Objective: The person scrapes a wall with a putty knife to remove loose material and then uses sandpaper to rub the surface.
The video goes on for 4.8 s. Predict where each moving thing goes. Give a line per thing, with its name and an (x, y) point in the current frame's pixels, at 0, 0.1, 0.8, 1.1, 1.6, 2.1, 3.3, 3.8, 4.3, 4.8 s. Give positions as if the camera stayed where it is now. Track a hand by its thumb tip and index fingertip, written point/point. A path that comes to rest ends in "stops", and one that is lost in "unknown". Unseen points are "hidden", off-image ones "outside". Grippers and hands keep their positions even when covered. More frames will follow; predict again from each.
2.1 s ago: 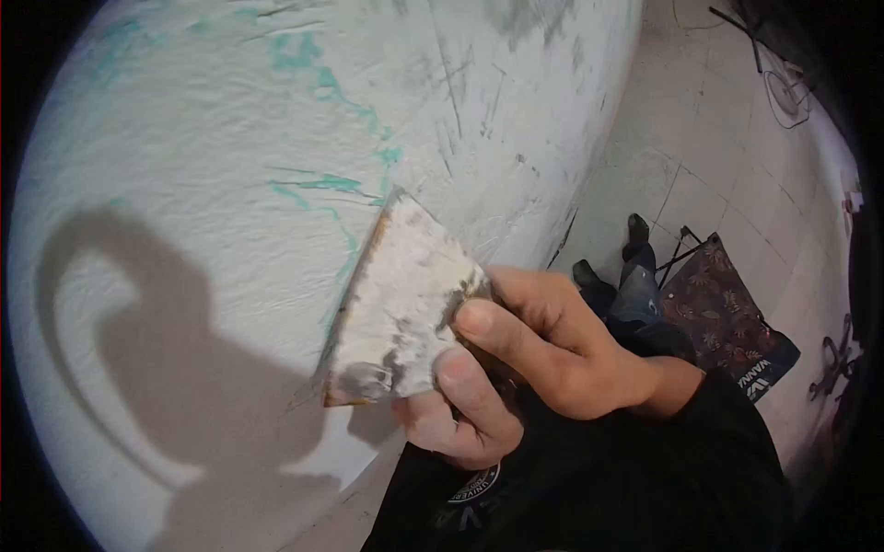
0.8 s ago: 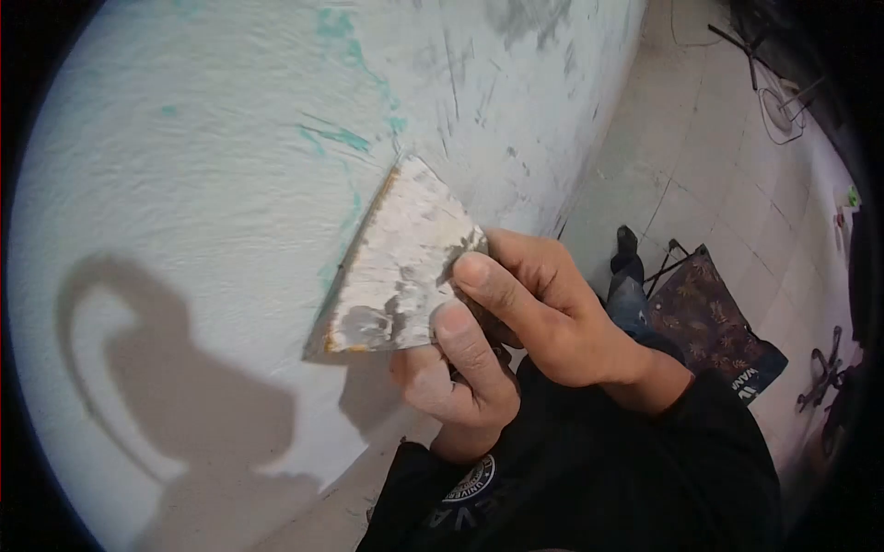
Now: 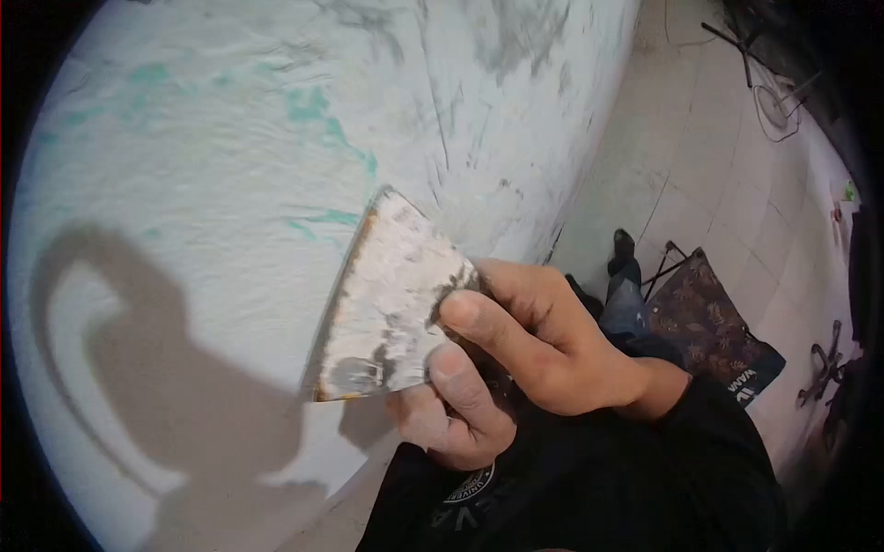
plaster-stained metal putty knife: (396, 304) (385, 298) (443, 354) (454, 346) (519, 322) (635, 95) (517, 251) (451, 259) (436, 260) (457, 229)
folded reddish-brown sandpaper: hidden hidden hidden hidden hidden (628, 338) (561, 313) hidden hidden hidden
left hand: (432, 342)/(396, 344) (436, 342)/(399, 344) (465, 374)/(430, 365) (461, 365)/(481, 374) (528, 354)/(546, 376) (671, 317)/(668, 287) (588, 282)/(571, 273) (454, 283)/(472, 247) (431, 300)/(461, 260) (462, 254)/(493, 227)
right hand: (445, 298)/(416, 328) (433, 294)/(406, 327) (500, 375)/(466, 379) (599, 309)/(599, 273) (561, 380)/(538, 322) (676, 98)/(690, 112) (572, 286)/(591, 286) (504, 257)/(480, 245) (489, 251)/(480, 242) (516, 231)/(521, 218)

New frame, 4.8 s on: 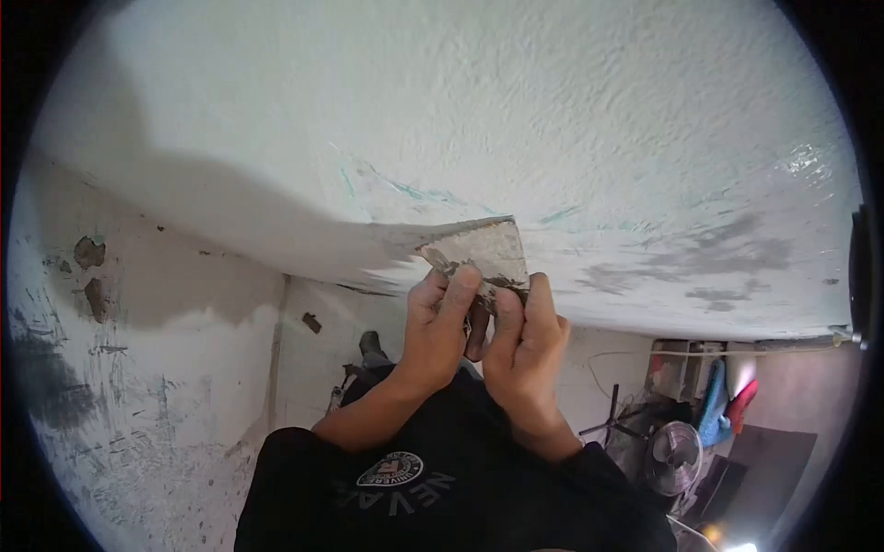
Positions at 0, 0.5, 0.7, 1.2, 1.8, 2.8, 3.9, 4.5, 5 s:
plaster-stained metal putty knife: (483, 255) (492, 252) (483, 247) (489, 249) (498, 258) (439, 234) (414, 295) (412, 236) (411, 236)
left hand: (475, 267)/(488, 280) (470, 256)/(496, 275) (470, 254)/(492, 275) (474, 254)/(497, 278) (479, 271)/(502, 292) (459, 270)/(478, 274) (406, 312)/(416, 280) (396, 252)/(457, 247) (405, 257)/(456, 254)
right hand: (493, 299)/(501, 299) (502, 293)/(507, 298) (513, 286)/(517, 290) (510, 284)/(511, 282) (506, 297)/(518, 306) (462, 280)/(476, 295) (410, 350)/(414, 306) (425, 279)/(430, 271) (419, 270)/(430, 281)

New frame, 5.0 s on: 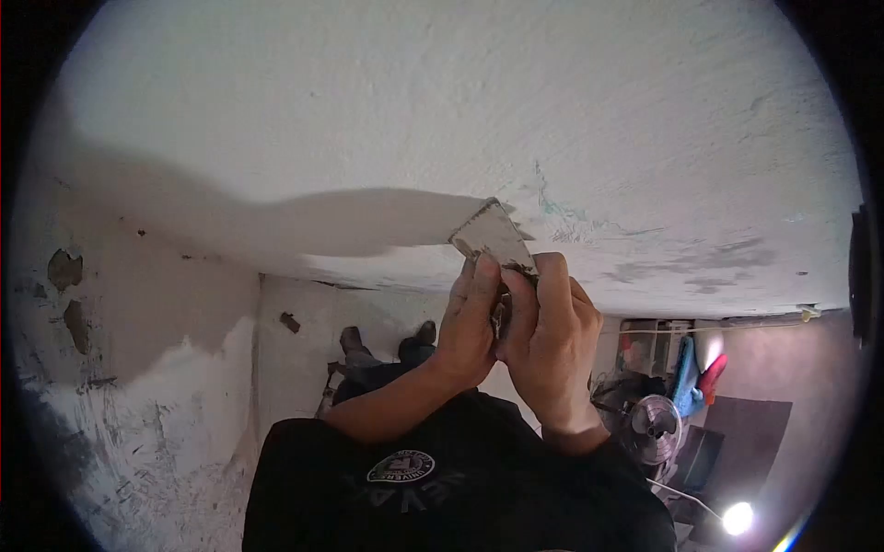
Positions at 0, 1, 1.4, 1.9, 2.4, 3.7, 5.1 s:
plaster-stained metal putty knife: (493, 240) (548, 307) (557, 266) (577, 261) (575, 261) (574, 266) (498, 388)
left hand: (484, 260)/(523, 255) (540, 326)/(541, 295) (550, 274)/(559, 298) (569, 264)/(582, 286) (565, 271)/(581, 278) (567, 269)/(582, 304) (445, 474)/(443, 472)
right hand: (513, 274)/(526, 284) (546, 344)/(543, 313) (569, 299)/(573, 308) (584, 292)/(591, 298) (583, 295)/(596, 297) (582, 292)/(591, 297) (516, 384)/(512, 379)

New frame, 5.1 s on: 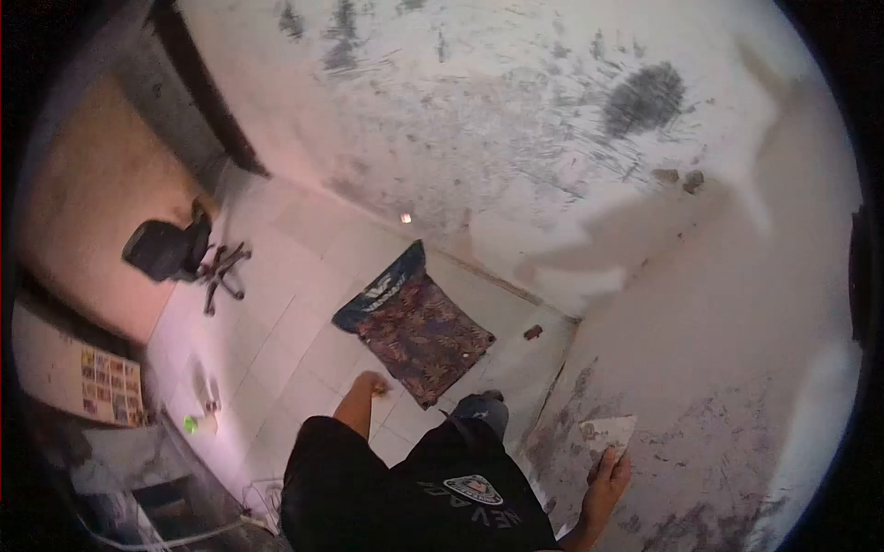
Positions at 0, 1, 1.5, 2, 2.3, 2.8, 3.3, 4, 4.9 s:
plaster-stained metal putty knife: (606, 436) (269, 342) (295, 226) (282, 104) (278, 81) (280, 24) (297, 4) stops
folded reddish-brown sandpaper: hidden hidden hidden hidden hidden (259, 41) (275, 12) (283, 12) (282, 9)
left hand: (385, 391)/(381, 391) (238, 386)/(242, 389) (228, 341)/(222, 336) (248, 296)/(251, 295) (250, 168)/(253, 168) (269, 37)/(267, 25) (296, 12)/(299, 9) stops
right hand: (611, 448)/(603, 451) (271, 353)/(275, 355) (296, 231)/(297, 237) (269, 117)/(290, 101) (273, 93)/(286, 70) (274, 34)/(289, 14) (295, 21)/outside stops

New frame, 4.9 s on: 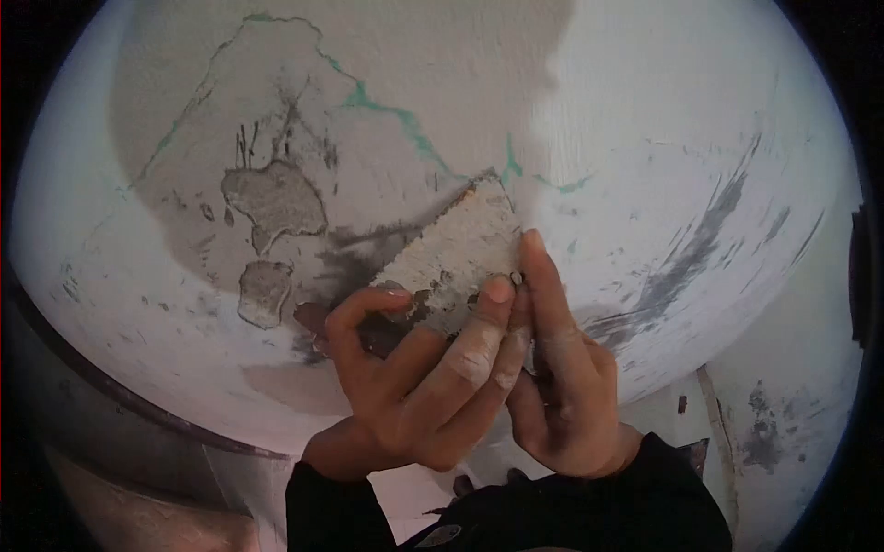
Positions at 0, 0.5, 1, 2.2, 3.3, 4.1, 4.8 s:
plaster-stained metal putty knife: (459, 255) (448, 232) (443, 246) (431, 263) (429, 237) (402, 239) (426, 242)
folded reddish-brown sandpaper: (314, 323) (298, 321) (302, 329) (293, 340) (296, 335) (266, 345) (290, 324)
left hand: (505, 352)/(507, 333) (496, 323)/(506, 293) (484, 336)/(497, 308) (463, 352)/(485, 320) (472, 358)/(494, 306) (472, 354)/(479, 303) (473, 332)/(484, 297)
right hand: (504, 367)/(532, 263) (506, 367)/(538, 237) (495, 368)/(526, 247) (496, 379)/(512, 259) (483, 366)/(519, 212) (488, 379)/(506, 238) (469, 355)/(513, 229)

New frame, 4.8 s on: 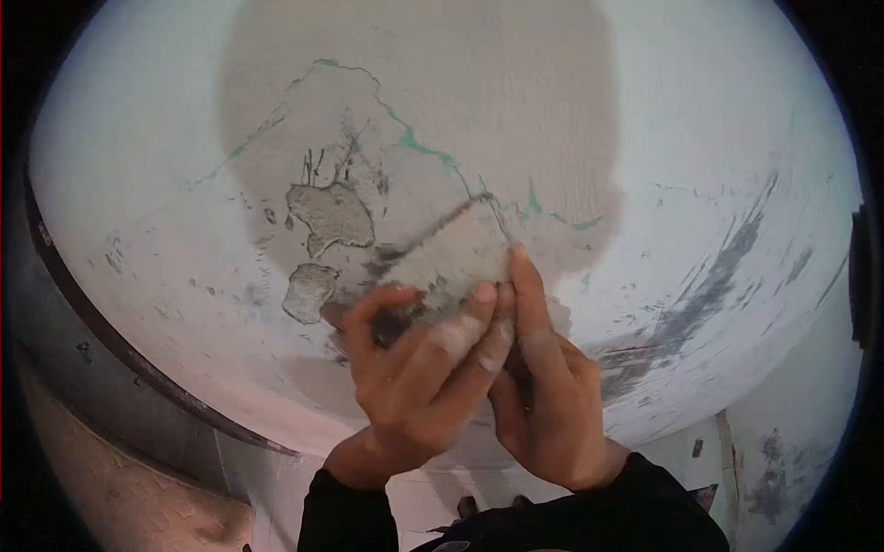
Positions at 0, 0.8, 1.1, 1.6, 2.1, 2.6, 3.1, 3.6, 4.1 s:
plaster-stained metal putty knife: (457, 262) (447, 256) (447, 247) (449, 217) (536, 409) (556, 458) (525, 463) (522, 420) (523, 305)
folded reddish-brown sandpaper: (333, 317) (323, 315) (314, 327) (304, 316) (374, 443) (374, 443) (374, 441) (375, 439) (381, 372)
left hand: (489, 344)/(502, 314) (484, 342)/(497, 305) (487, 341)/(498, 306) (493, 325)/(505, 285) (505, 453)/(500, 446) (397, 525)/(393, 522) (393, 534)/(385, 538) (499, 484)/(508, 482) (556, 356)/(594, 323)
right hand: (484, 365)/(532, 258) (480, 377)/(528, 261) (487, 382)/(533, 257) (505, 362)/(518, 240) (520, 445)/(508, 419) (569, 475)/(561, 494) (514, 488)/(521, 459) (550, 460)/(579, 380) (564, 394)/(617, 298)

